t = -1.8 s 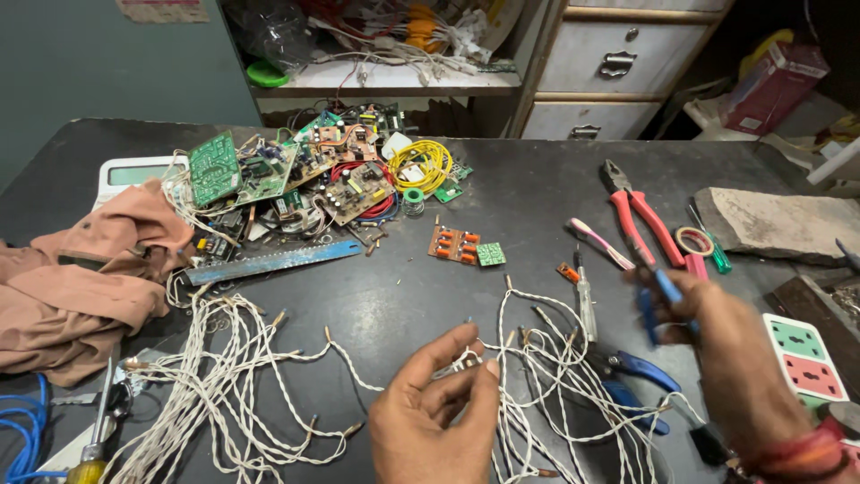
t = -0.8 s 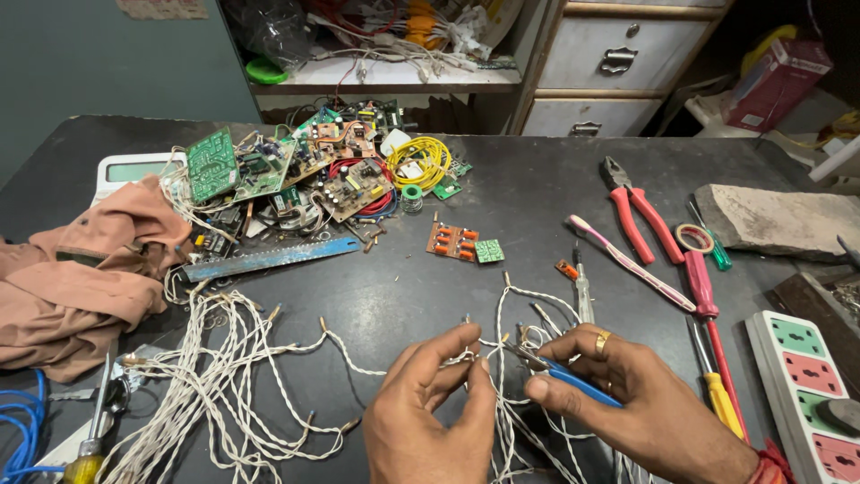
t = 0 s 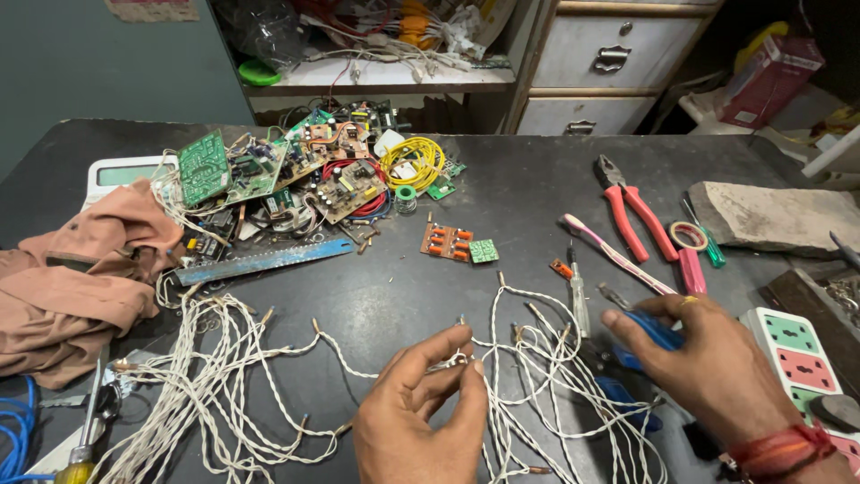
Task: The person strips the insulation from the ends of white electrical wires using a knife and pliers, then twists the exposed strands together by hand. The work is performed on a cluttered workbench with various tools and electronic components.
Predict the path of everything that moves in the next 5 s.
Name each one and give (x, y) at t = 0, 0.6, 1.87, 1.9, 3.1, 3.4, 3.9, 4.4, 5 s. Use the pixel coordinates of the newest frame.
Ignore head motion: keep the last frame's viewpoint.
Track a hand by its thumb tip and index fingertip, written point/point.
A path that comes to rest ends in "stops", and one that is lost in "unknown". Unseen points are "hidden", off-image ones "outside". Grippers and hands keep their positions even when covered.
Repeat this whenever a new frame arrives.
white twisted string-light wire: (458, 359) (473, 357) (487, 353) stops
left hand: (475, 369)/(456, 324) (481, 361)/(453, 330) (477, 366)/(455, 342) (477, 366)/(455, 341) (475, 356)/(438, 338) stops
right hand: (610, 326)/(644, 324) (513, 379)/(499, 367) (511, 375)/(511, 365) (511, 375)/(510, 366) (508, 385)/(510, 368) (508, 389)/(509, 369) (507, 392)/(508, 371) (503, 391)/(500, 379) (521, 383)/(523, 367)

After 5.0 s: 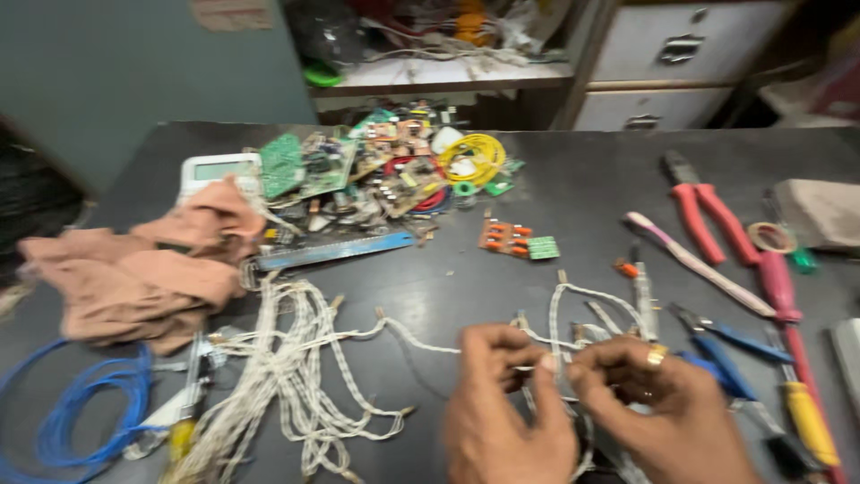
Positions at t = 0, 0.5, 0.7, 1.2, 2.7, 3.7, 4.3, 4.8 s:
left hand: (543, 360)/(515, 334) (541, 362)/(512, 335) (543, 362)/(511, 336) (544, 362)/(512, 335) (543, 361)/(512, 335) (543, 358)/(512, 335) (545, 362)/(509, 333) (547, 349)/(495, 329)
right hand: (588, 388)/(590, 372) (576, 393)/(579, 372) (575, 389)/(578, 372) (569, 387)/(572, 370) (579, 391)/(580, 372) (569, 381)/(573, 373) (571, 387)/(575, 374) (570, 379)/(564, 365)

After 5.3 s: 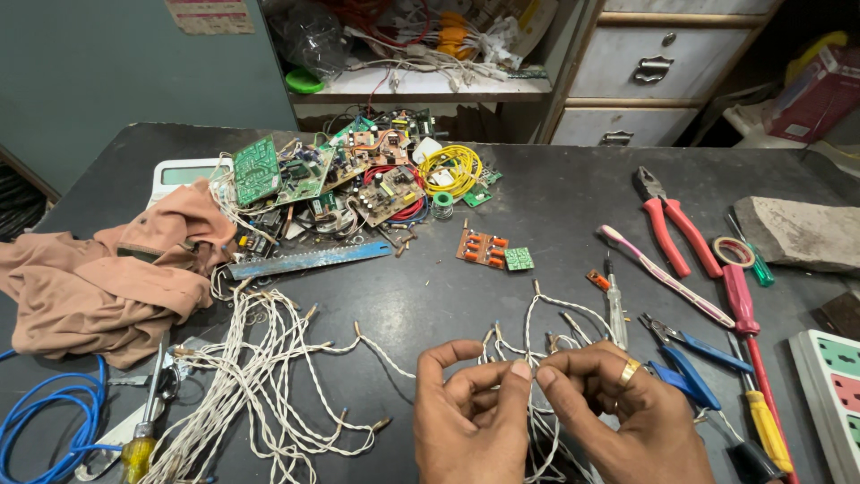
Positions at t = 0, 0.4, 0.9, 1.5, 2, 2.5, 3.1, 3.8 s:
white twisted string-light wire: (531, 367) (533, 368) (531, 369) (531, 370) (533, 370) (528, 371) (497, 354) (503, 358)
left hand: (522, 358)/(475, 342) (522, 359)/(477, 349) (520, 361)/(485, 354) (517, 367)/(485, 358) (517, 371)/(487, 361) (515, 373)/(485, 364) (493, 361)/(456, 363) (498, 370)/(457, 361)
right hand: (553, 385)/(549, 372) (548, 385)/(543, 373) (546, 387)/(540, 374) (554, 386)/(552, 380) (558, 382)/(559, 391) (553, 386)/(562, 406) (603, 373)/(613, 389) outside

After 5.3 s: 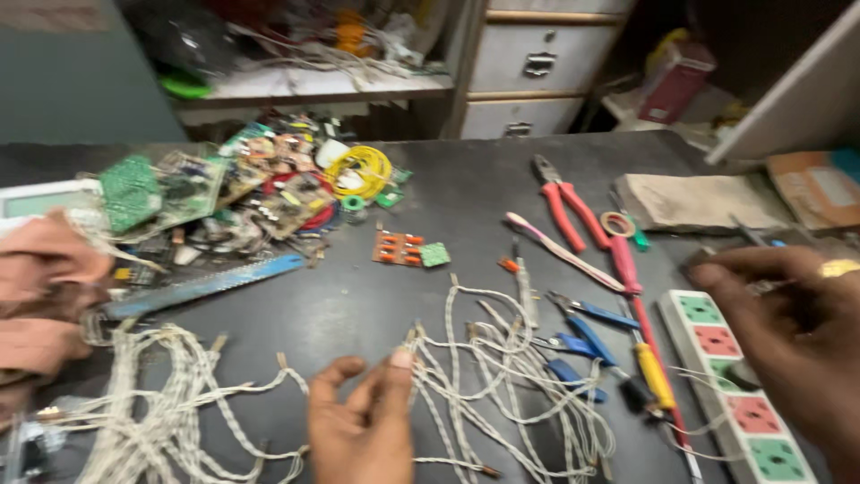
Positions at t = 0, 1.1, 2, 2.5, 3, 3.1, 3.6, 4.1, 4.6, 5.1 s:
red-handled combination pliers: (562, 199) (562, 199) (562, 199) (562, 199) (557, 192) (567, 182) (529, 361) (487, 401) stops
white twisted string-light wire: (408, 348) (421, 364) (423, 368) (417, 360) (416, 364) (416, 362) (409, 356) (417, 356) (424, 358) (426, 359)
left hand: (401, 360)/(361, 363) (413, 365)/(377, 375) (413, 369)/(372, 380) (413, 364)/(373, 369) (414, 364)/(378, 374) (413, 362)/(377, 372) (404, 357)/(370, 364) (411, 355)/(364, 353) (419, 360)/(372, 351) (422, 359)/(375, 349)
right hand: (704, 281)/(711, 267) (454, 393)/(453, 378) (625, 284)/(624, 273) (554, 231)/(585, 224) (552, 211)/(590, 217) (556, 196)/(591, 199) (526, 376)/(522, 386) (500, 454)/(480, 416) (509, 452)/(491, 418) (514, 452)/(491, 412)

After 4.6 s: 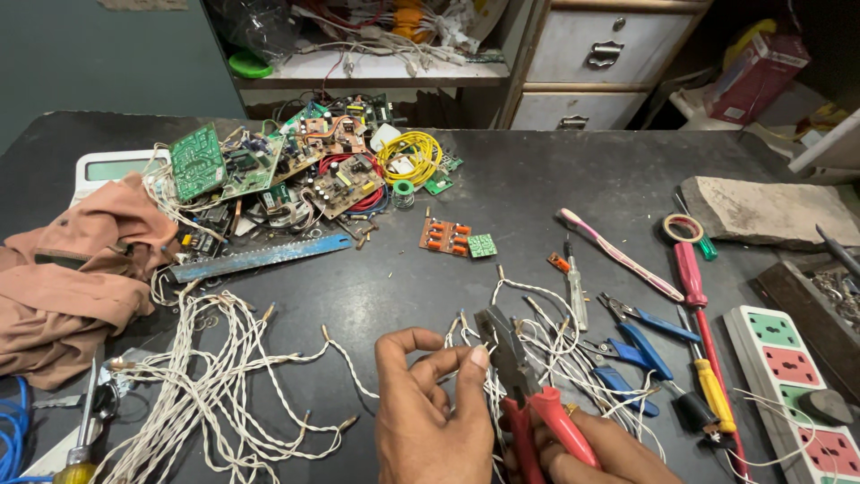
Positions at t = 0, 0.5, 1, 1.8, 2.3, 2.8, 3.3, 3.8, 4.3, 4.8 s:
red-handled combination pliers: (532, 406) (532, 405) (575, 381) (554, 390) (552, 389) (554, 390) (556, 396) (549, 402) (552, 398) (669, 300)
white twisted string-light wire: (486, 350) (488, 350) (483, 346) (494, 354) (495, 354) (495, 354) (503, 355) (493, 371) (495, 364) (482, 367)
left hand: (481, 351)/(433, 336) (484, 350)/(436, 334) (479, 347)/(429, 335) (486, 353)/(437, 333) (490, 357)/(442, 332) (491, 358)/(442, 336) (500, 361)/(456, 335) (483, 377)/(472, 358) (486, 377)/(477, 361) (477, 382)/(473, 372)
right hand: (557, 456)/(538, 419) (561, 457)/(538, 412) (587, 429)/(565, 399) (573, 437)/(558, 361) (576, 434)/(568, 371) (580, 434)/(575, 371) (570, 442)/(566, 382) (574, 445)/(563, 389) (576, 442)/(574, 387) (660, 339)/(671, 319)

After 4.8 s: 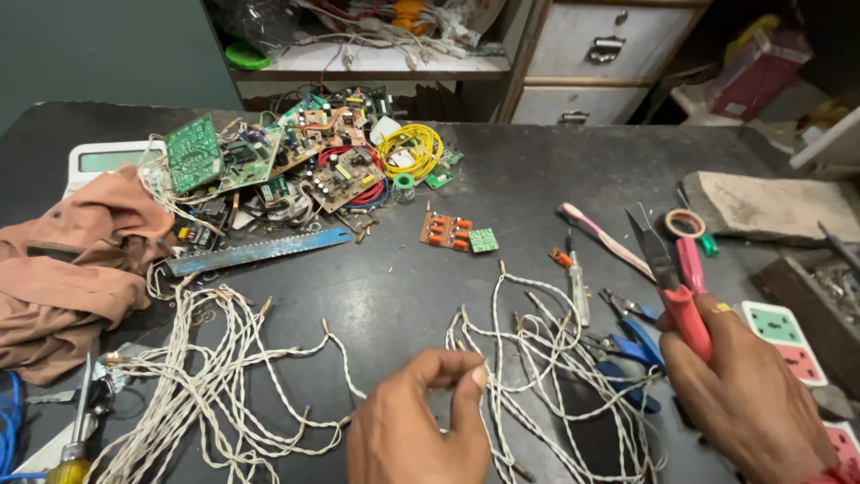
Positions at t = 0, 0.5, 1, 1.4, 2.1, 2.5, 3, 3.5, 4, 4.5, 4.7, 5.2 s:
red-handled combination pliers: (676, 298) (663, 263) stops
black wire stripper with blue handles: (618, 360) (618, 360) (618, 360) (655, 335) (783, 278) (610, 350) (562, 371) (568, 363) (572, 363) (586, 355) (571, 373) (574, 366)
white twisted string-light wire: (486, 366) (487, 362) (477, 369) (479, 362) (479, 357) (485, 355) (488, 360) (497, 350) (498, 351) (463, 335) (448, 341) (482, 358)
black bulb holder with thin white leads: (702, 412) (702, 412) (695, 402) (689, 394) (698, 375) stops
left hand: (481, 381)/(477, 370) (485, 371)/(469, 367) (479, 375)/(463, 373) (478, 369)/(464, 365) (475, 367)/(466, 354) (479, 357)/(483, 337) (478, 353)/(476, 323) (494, 362)/(480, 346) (487, 364)/(489, 358) (458, 333)/(457, 340) (438, 325)/(443, 330) (465, 339)/(465, 340)
right hand: (665, 338)/(676, 318) (638, 287)/(692, 264) (622, 366)/(628, 342) (650, 339)/(670, 328) (766, 227)/(726, 226) (554, 366)/(543, 338) (496, 401)/(480, 377) (505, 385)/(501, 382) (504, 387)/(506, 383) (511, 374)/(516, 384) (498, 394)/(508, 391) (503, 381)/(501, 370)

